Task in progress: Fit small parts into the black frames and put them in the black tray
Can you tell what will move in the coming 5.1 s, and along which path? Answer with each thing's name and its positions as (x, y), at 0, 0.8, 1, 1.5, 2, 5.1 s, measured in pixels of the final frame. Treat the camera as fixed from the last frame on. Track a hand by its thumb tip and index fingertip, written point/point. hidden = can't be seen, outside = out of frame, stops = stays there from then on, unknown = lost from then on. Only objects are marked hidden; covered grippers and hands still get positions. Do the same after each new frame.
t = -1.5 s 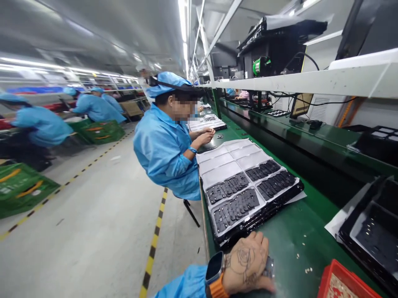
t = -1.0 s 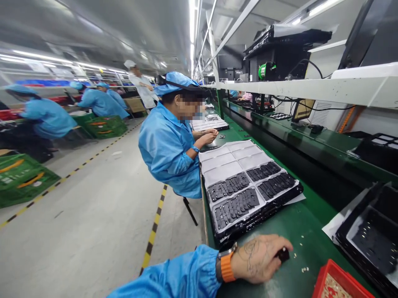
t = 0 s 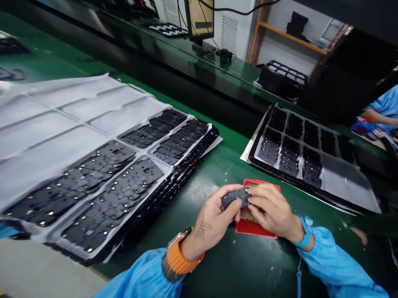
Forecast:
right hand: (251, 205)/(248, 204) (250, 213)/(249, 211) (250, 213)/(249, 211) (252, 208)/(251, 206) (256, 201)/(248, 204) unknown

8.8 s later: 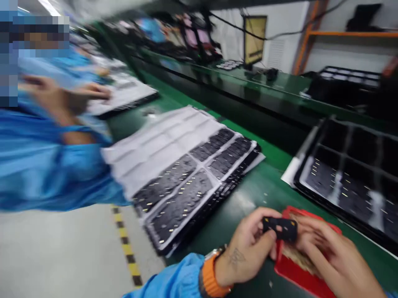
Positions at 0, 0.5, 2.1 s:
black plastic frame: (279, 228) (288, 240) (288, 248)
left hand: (283, 233)/(280, 221) (287, 245)/(284, 229) (283, 236)/(286, 235)
right hand: (303, 240)/(294, 218) (301, 241)/(294, 236) (300, 245)/(302, 258)

